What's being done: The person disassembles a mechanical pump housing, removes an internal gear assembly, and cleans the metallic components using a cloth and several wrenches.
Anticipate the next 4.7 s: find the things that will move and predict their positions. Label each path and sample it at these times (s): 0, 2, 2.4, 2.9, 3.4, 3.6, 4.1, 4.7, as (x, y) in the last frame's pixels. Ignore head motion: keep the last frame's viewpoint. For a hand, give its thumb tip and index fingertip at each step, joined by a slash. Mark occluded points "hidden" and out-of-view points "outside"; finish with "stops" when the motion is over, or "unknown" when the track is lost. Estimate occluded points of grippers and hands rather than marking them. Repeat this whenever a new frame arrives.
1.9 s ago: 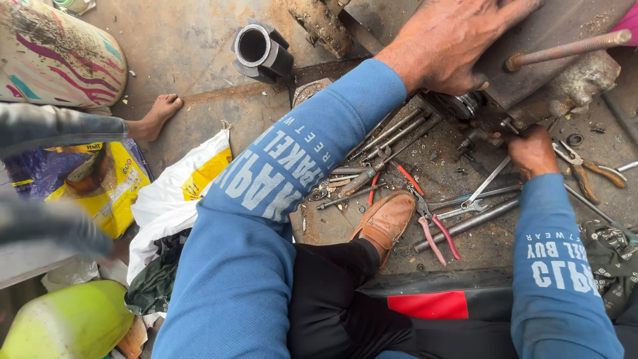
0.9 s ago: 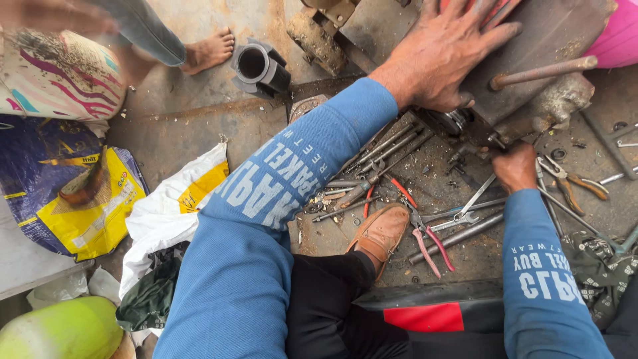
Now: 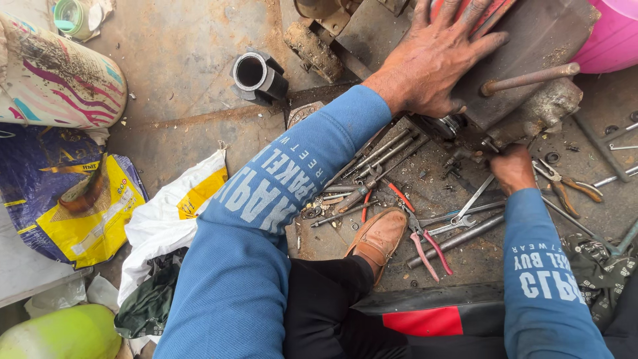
right hand: (495, 159)/(499, 158) (484, 160)/(487, 155) (482, 161)/(481, 158) (481, 169)/(483, 164) (485, 165)/(486, 159) (483, 166)/(484, 160) (485, 168)/(487, 158) (478, 170)/(483, 168)

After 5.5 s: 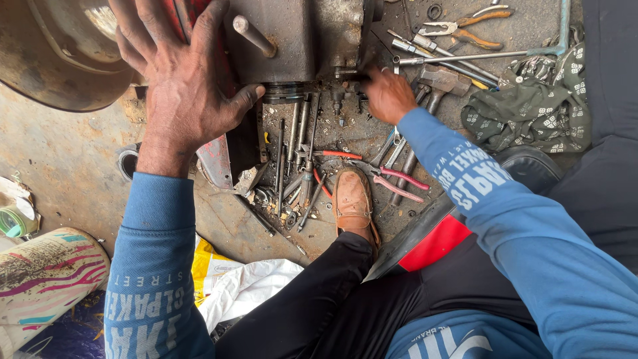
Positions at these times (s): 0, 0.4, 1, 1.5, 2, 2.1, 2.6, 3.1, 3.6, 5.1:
silver ring wrench: (397, 68) (397, 68) (397, 68) (430, 99) (465, 88) (472, 77) (515, 35) (481, 30) (468, 26) (419, 9)
left hand: (259, 92)/outside (255, 93)/(214, 4) (249, 92)/(213, 3) (253, 92)/(219, 5) (244, 85)/(210, 5) (248, 84)/(211, 4) (262, 73)/(216, 2) (261, 74)/outside (260, 78)/outside (265, 67)/outside
right hand: (381, 100)/(360, 88) (375, 108)/(362, 99) (403, 95)/(400, 90) (385, 122)/(400, 119) (400, 100)/(395, 96) (399, 97)/(392, 90) (401, 85)/(386, 82) (388, 89)/(391, 79) (384, 75)/(378, 69) (364, 46)/(359, 32)

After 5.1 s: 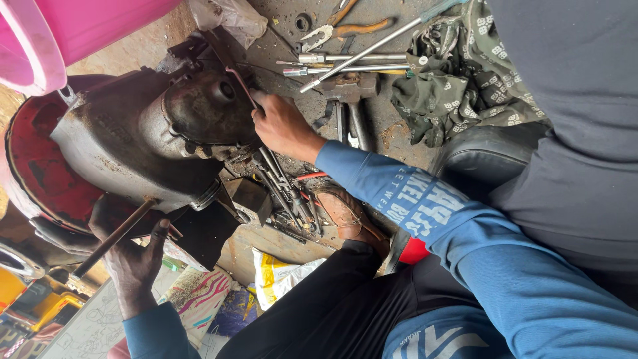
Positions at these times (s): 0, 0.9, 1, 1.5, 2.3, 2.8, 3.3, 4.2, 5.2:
silver ring wrench: (246, 90) (265, 79) (256, 77) (259, 78) (265, 81) (242, 81) (249, 87) (242, 81) (254, 88)
left hand: (170, 219)/(108, 204) (171, 220)/(106, 197) (172, 220)/(110, 195) (178, 218)/(115, 189) (172, 213)/(111, 188) (171, 221)/(106, 191) (175, 215)/(129, 192) (175, 216)/(128, 192) (174, 215)/(134, 196)
right hand: (253, 113)/(245, 98) (286, 116)/(283, 90) (280, 116)/(276, 91) (262, 91)/(268, 85) (287, 121)/(281, 90) (261, 104)/(265, 92) (272, 121)/(265, 99) (262, 111)/(261, 90) (285, 125)/(273, 104)

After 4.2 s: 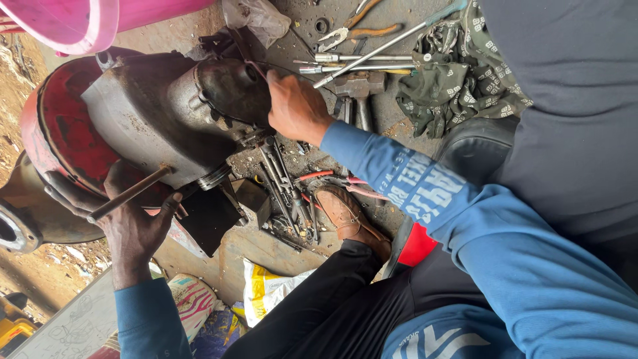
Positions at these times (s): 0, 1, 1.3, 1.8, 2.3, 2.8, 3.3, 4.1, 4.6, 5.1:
silver ring wrench: (261, 74) (270, 85) (269, 82) (270, 74) (259, 69) (263, 76) (280, 64) (293, 95) stops
domed metal housing cover: (234, 91) (234, 91) (234, 91) (234, 91) (234, 91) (234, 91) (234, 91) (243, 84) (245, 80) (247, 75)
left hand: (186, 198)/(141, 171) (185, 197)/(146, 176) (183, 197)/(136, 170) (187, 197)/(142, 171) (189, 198)/(144, 172) (187, 197)/(126, 165) (183, 199)/(135, 171) (186, 196)/(129, 163) stops
right hand: (278, 103)/(279, 83) (297, 123)/(287, 101) (296, 103)/(290, 82) (286, 107)/(288, 90) (278, 98)/(284, 96) (283, 108)/(286, 104) (292, 85)/(300, 76) (265, 53)/(264, 52) (281, 45)/(270, 47) (273, 44)/(273, 42)

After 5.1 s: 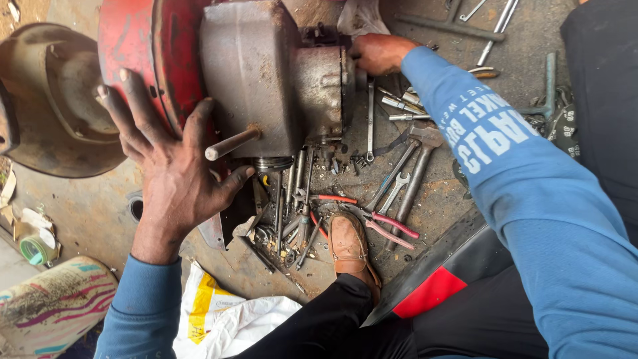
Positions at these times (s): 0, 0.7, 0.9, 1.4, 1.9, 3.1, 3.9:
left hand: (248, 168)/(207, 100) (246, 167)/(204, 98) (259, 162)/(206, 99) (341, 123)/(360, 79) (337, 114)/(346, 85) (338, 118)/(346, 85) (339, 117)/(347, 79)
right hand: (358, 65)/(353, 62) (372, 60)/(363, 58) (363, 59)/(360, 56) (357, 68)/(350, 62) (352, 66)/(348, 62) stops

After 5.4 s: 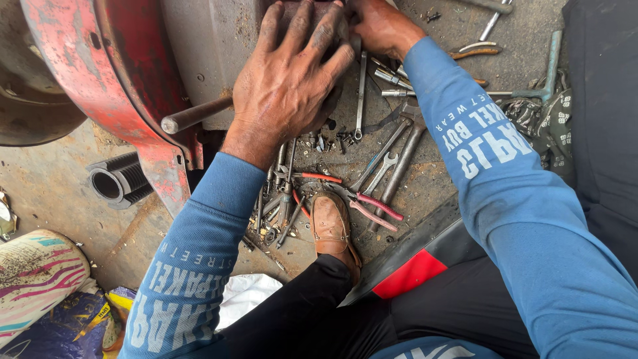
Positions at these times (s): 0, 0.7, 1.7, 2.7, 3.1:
domed metal housing cover: (353, 42) (355, 34) (353, 30) (373, 60) (369, 80)
left hand: (325, 87)/(346, 39) (324, 81)/(344, 39) (324, 83)/(334, 43) (331, 93)/(350, 16) (330, 91)/(344, 19)
right hand: (350, 35)/(340, 17) (350, 24)/(345, 22) (352, 27)/(350, 26) (392, 67)/(390, 44) (403, 81)/(387, 54)

